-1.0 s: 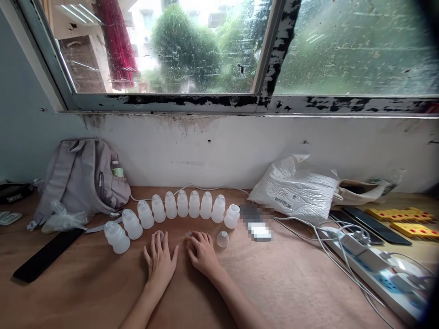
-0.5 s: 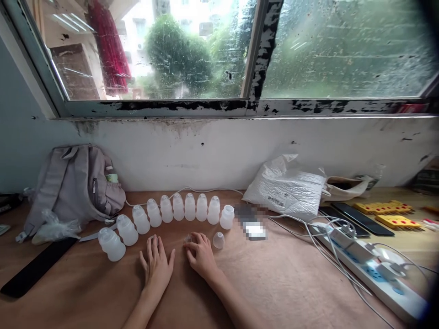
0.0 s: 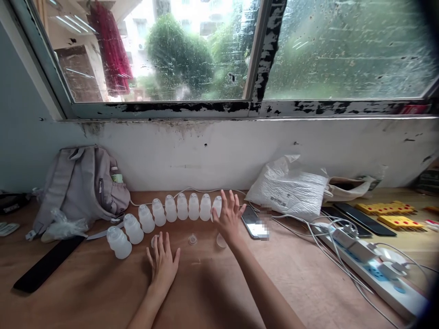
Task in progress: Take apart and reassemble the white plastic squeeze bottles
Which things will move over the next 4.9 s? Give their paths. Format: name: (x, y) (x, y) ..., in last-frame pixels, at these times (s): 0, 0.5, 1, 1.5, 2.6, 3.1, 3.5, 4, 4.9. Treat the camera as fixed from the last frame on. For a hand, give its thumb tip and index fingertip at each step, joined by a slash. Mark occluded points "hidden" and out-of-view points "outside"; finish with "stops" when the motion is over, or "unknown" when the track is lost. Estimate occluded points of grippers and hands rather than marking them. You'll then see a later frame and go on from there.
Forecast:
white plastic bottle: (217, 209) (208, 229) (205, 273) (205, 279) (206, 300) (200, 301) (200, 299) (184, 291) (195, 270)
clear dome cap: (218, 200) (216, 229) (222, 266) (224, 271) hidden (223, 285) (224, 282) (239, 241) (234, 240)
white screw ring: hidden hidden hidden hidden (218, 293) (217, 288) (218, 286) (200, 274) (207, 255)
clear silicone nipple: hidden hidden hidden hidden hidden hidden hidden (207, 268) (212, 251)
left hand: (175, 248)/(167, 234) (187, 259)/(180, 241) (204, 284)/(206, 259) (210, 293)/(207, 263) (206, 297)/(204, 314) (202, 309)/(208, 310) (203, 302)/(212, 309) (186, 290)/(199, 295) (200, 280)/(196, 255)
right hand: (215, 208)/(219, 193) (212, 235)/(214, 222) (214, 261)/(215, 262) (215, 262)/(220, 274) unknown

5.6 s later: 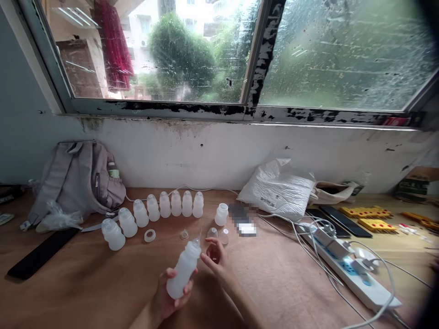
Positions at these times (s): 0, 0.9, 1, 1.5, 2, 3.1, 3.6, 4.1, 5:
white plastic bottle: (182, 273) (192, 279) (191, 277) (182, 256) (191, 262) (208, 212) stops
white screw ring: (193, 249) (207, 258) (215, 244) (200, 265) (201, 270) (193, 263) (182, 254) (170, 248) (169, 246)
clear silicone nipple: (198, 240) (212, 251) (220, 241) (199, 261) hidden (193, 261) (182, 253) (173, 247) (176, 246)
left hand: (178, 270)/(196, 275) (189, 276)/(200, 277) (188, 274)/(198, 275) (183, 263)/(181, 250) (192, 279)/(190, 256) (197, 269)/(198, 256) (185, 255)/(186, 244) (172, 248)/(176, 239) (173, 249)/(175, 237)
right hand: (204, 254)/(206, 243) (219, 243)/(218, 247) (225, 240)/(222, 242) (204, 259)/(203, 252) (208, 261)/(205, 256) (211, 204)/(210, 204) (205, 210)/(204, 207) (177, 248)/(177, 244) (185, 246)/(180, 240)

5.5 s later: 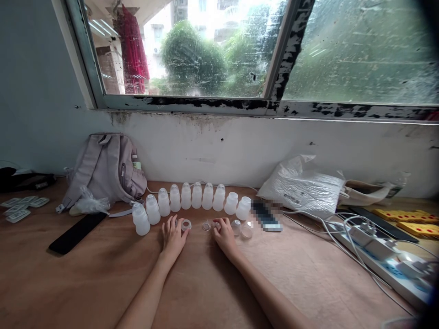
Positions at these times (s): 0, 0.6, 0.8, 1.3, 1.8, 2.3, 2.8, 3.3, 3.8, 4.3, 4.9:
white plastic bottle: (219, 200) (219, 200) (219, 200) (219, 200) (218, 201) (215, 244) (217, 256) (194, 237) (192, 232) (205, 239) (196, 243)
clear dome cap: (220, 188) (220, 188) (220, 188) (220, 188) (221, 189) (234, 236) (238, 252) (247, 223) (226, 226) stops
white screw ring: hidden hidden hidden hidden hidden (227, 238) (232, 253) (205, 223) (199, 218) (212, 223) (204, 221)
clear silicone nipple: hidden hidden hidden hidden hidden hidden hidden (210, 219) (203, 212) (205, 213) (207, 215)
left hand: (186, 229)/(184, 220) (184, 227)/(181, 218) (186, 228)/(183, 218) (187, 229)/(185, 218) (186, 226)/(188, 216) (218, 261)/(213, 232) (221, 270)/(220, 250) (193, 232)/(200, 239) (191, 228)/(197, 231) (212, 242)/(208, 237) (191, 234)/(207, 247)
right hand: (217, 227)/(214, 222) (217, 226)/(214, 224) (215, 227)/(213, 224) (218, 220)/(214, 212) (220, 194)/(220, 188) (233, 233)/(232, 229) (237, 239)/(242, 255) (252, 225)/(252, 220) (225, 223)/(223, 219) (203, 215)/(208, 220) (206, 223)/(200, 216)

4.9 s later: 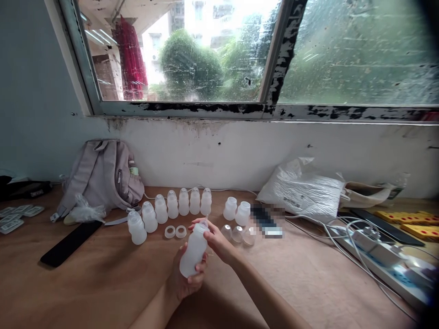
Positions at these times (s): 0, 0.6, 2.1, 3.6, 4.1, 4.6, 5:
white plastic bottle: (193, 253) (194, 251) (200, 226) (218, 206) stops
white screw ring: (201, 230) (205, 233) (207, 261) (194, 247) (198, 250) stops
clear silicone nipple: (204, 223) (210, 226) (207, 257) (198, 245) (202, 249) stops
left hand: (188, 243)/(205, 258) (190, 240)/(204, 252) (197, 243)/(190, 224) (194, 250)/(198, 237) (196, 256)/(204, 240) stops
right hand: (203, 232)/(197, 224) (211, 220)/(213, 222) (211, 219)/(208, 219) (201, 251)/(198, 243) (207, 253)/(204, 250) (208, 253)/(205, 251) (208, 253)/(204, 247)

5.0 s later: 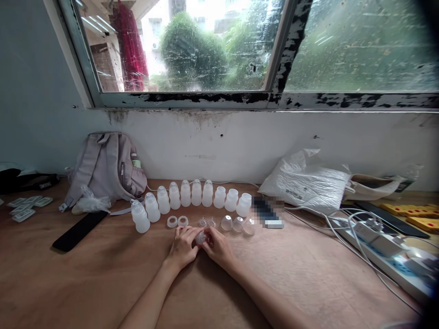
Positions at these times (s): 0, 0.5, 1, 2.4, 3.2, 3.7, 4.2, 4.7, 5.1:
white plastic bottle: (207, 196) (207, 196) (207, 196) (207, 196) (207, 196) (206, 196) (208, 216) (206, 225) (206, 238)
clear dome cap: (208, 184) (208, 184) (208, 184) (208, 184) (208, 184) (208, 186) (225, 206) (222, 215) (213, 225)
white screw ring: (200, 238) (192, 231) (194, 223) (192, 222) stops
clear silicone nipple: (204, 238) (207, 236) (205, 233) (220, 224) stops
left hand: (198, 244)/(205, 229) (193, 237)/(195, 223) (196, 227)/(194, 216) (197, 231)/(199, 224) (194, 230)/(195, 220) (194, 231)/(192, 217) (193, 230)/(191, 217) (200, 230)/(198, 215) (214, 243)/(208, 224)
right hand: (208, 242)/(204, 236) (212, 241)/(207, 235) (211, 240)/(205, 232) (226, 224)/(220, 222) (219, 209)/(216, 199) (209, 191)/(207, 182) (221, 208)/(226, 198) (218, 217)/(223, 211) (211, 223)/(213, 224)

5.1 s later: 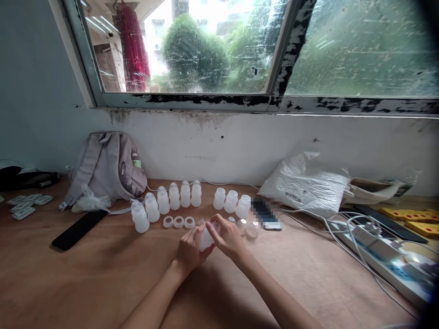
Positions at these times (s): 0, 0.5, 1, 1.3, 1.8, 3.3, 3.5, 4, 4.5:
white plastic bottle: (205, 239) (217, 255) (206, 253) (205, 251) (207, 252) (211, 256) (213, 257) (212, 248) (210, 274)
clear dome cap: (213, 226) (226, 226) (253, 223) (259, 235) (260, 243) stops
white screw ring with nipple: hidden (223, 234) (212, 231) (210, 229) (212, 231) (214, 232) (216, 233) stops
left hand: (213, 244)/(207, 225) (227, 249)/(225, 243) (209, 235)/(218, 237) (208, 233)/(216, 235) (210, 235)/(218, 236) (223, 251)/(221, 242) (226, 257)/(223, 240) (222, 255)/(218, 243) (213, 260)/(223, 265)
right hand: (210, 224)/(213, 225) (220, 218)/(231, 232) (247, 223)/(248, 219) (257, 242)/(256, 233) (256, 242)/(255, 228) (210, 228)/(208, 219) (205, 230)/(208, 228) (204, 233)/(206, 224) (208, 239)/(207, 239)

